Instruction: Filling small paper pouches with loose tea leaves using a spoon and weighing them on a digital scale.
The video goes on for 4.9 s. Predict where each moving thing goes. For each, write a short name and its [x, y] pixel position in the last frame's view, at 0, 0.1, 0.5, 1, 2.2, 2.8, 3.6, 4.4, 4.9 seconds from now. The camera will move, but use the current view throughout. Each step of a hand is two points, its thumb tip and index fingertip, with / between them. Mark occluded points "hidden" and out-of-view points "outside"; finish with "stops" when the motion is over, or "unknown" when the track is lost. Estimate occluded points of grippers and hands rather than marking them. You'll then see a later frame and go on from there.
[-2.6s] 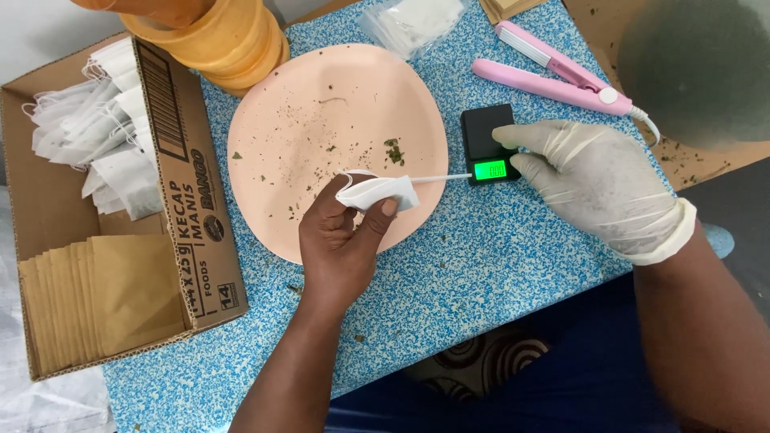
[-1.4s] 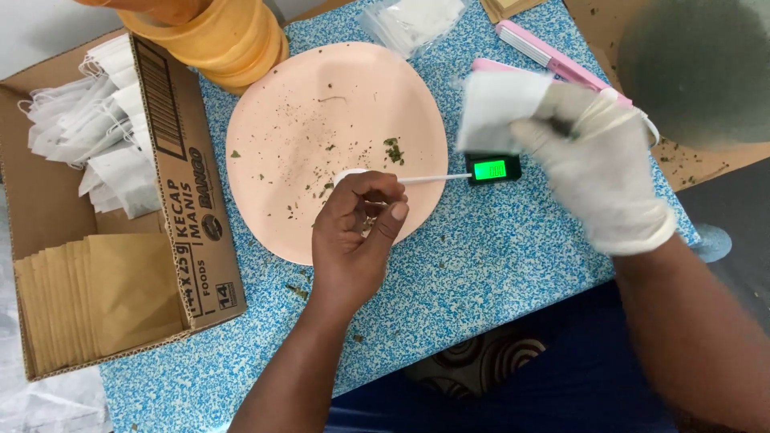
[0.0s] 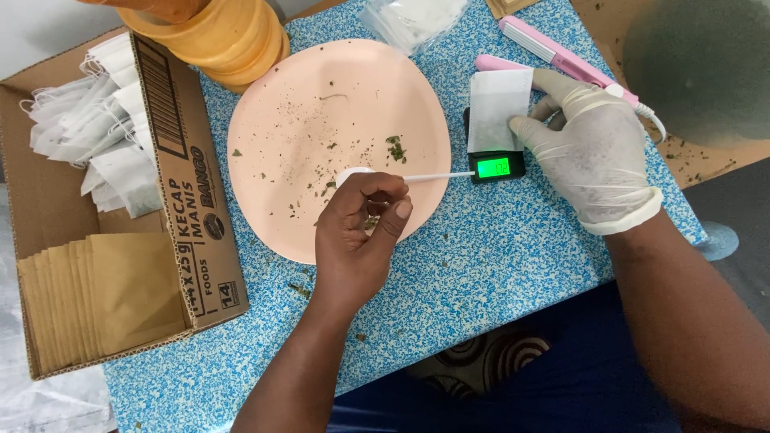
right hand: [520, 124]/[519, 78] [518, 120]/[520, 75] [532, 108]/[534, 71] [537, 107]/[539, 70] [537, 108]/[532, 74] [533, 113]/[523, 76] [530, 115]/[524, 81] [512, 125]/[511, 93] [510, 126]/[512, 96]

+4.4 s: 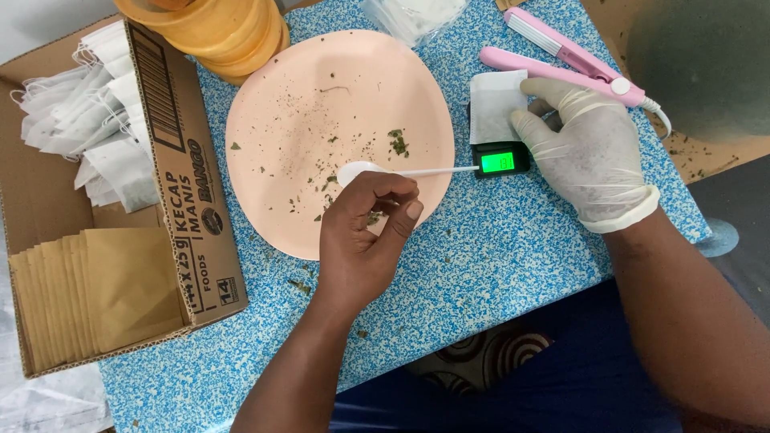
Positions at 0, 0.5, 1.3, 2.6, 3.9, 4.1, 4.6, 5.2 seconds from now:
white paper tea pouch: [498, 106] [499, 106] [500, 105] [500, 105] [505, 98] [520, 87] [438, 156] [395, 182]
left hand: [415, 203]/[414, 188] [418, 206]/[416, 190] [422, 209]/[422, 192] [431, 217]/[430, 200] [431, 216]/[431, 202] [431, 214]/[429, 200] [424, 208]/[403, 153] [392, 196]/[380, 172]
right hand: [518, 119]/[517, 86] [515, 120]/[517, 89] [515, 121]/[522, 86] [517, 122]/[522, 88] [528, 110]/[530, 71] [543, 102]/[546, 57] [458, 191]/[472, 133] [455, 182]/[450, 140]

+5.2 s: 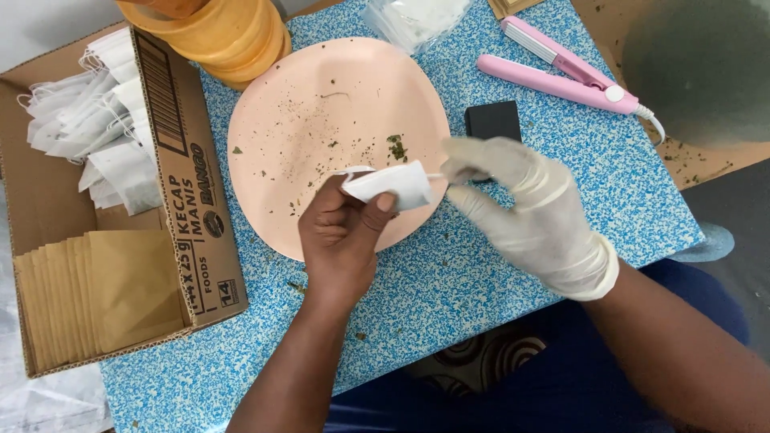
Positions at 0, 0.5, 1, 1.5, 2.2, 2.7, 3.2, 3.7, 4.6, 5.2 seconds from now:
white paper tea pouch: [392, 186] [390, 185] [389, 187] [388, 186] [391, 187] [390, 186] [398, 190] [422, 206] [516, 107] [516, 112]
small black digital scale: [494, 138] [494, 138] [494, 138] [494, 138] [494, 138] [496, 142] [511, 135] stops
left hand: [389, 200]/[378, 177] [384, 197]/[370, 182] [385, 198]/[373, 186] [385, 197]/[374, 184] [386, 198]/[375, 182] [384, 198]/[373, 184] [393, 202]/[382, 194] [415, 221]/[407, 191] [405, 206]/[398, 184] [402, 205]/[396, 183]
right hand: [450, 187]/[445, 146] [523, 132]/[502, 105] [525, 143]/[500, 134] [527, 149]/[499, 135] [490, 186]/[488, 112] [467, 174]/[484, 96] [484, 169]/[506, 102] [440, 224]/[431, 191] [531, 123]/[532, 78] [584, 82]/[592, 46]

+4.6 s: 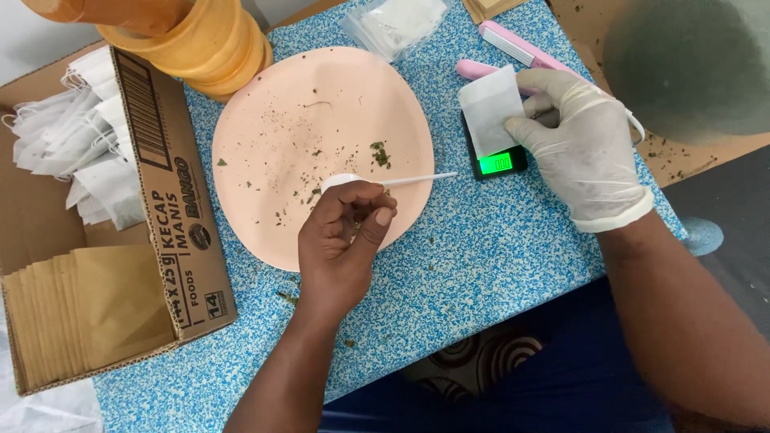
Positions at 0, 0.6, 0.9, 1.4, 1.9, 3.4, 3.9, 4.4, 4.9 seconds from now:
right hand: [510, 127]/[508, 83] [558, 85]/[564, 49] [563, 86]/[565, 52] [557, 85]/[556, 57] [555, 87]/[553, 59] [547, 95]/[544, 64] [546, 96]/[540, 66] [541, 102]/[539, 72] [535, 105]/[531, 74]

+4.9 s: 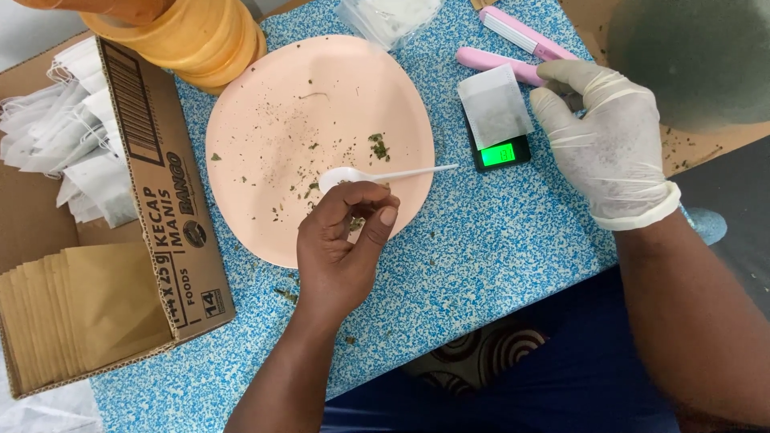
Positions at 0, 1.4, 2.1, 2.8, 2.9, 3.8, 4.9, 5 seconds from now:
left hand: [389, 212]/[384, 194] [390, 212]/[389, 196] [391, 212]/[392, 198] [393, 215]/[394, 201] [394, 216]/[395, 202] stops
right hand: [538, 94]/[535, 61] [514, 111]/[519, 83] [513, 112]/[517, 83] [511, 114]/[515, 89] stops

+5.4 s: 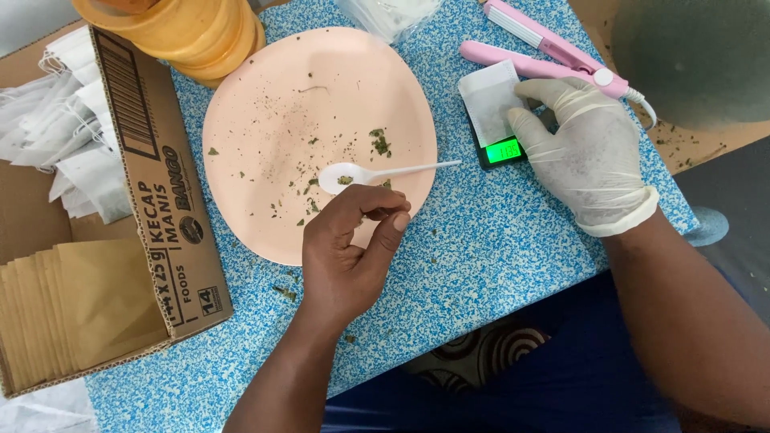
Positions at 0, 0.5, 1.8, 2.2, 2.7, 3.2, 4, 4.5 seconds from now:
left hand: [401, 216]/[400, 200] [401, 216]/[402, 202] [408, 220]/[407, 205] [410, 222]/[409, 206] [409, 221]/[410, 207] stops

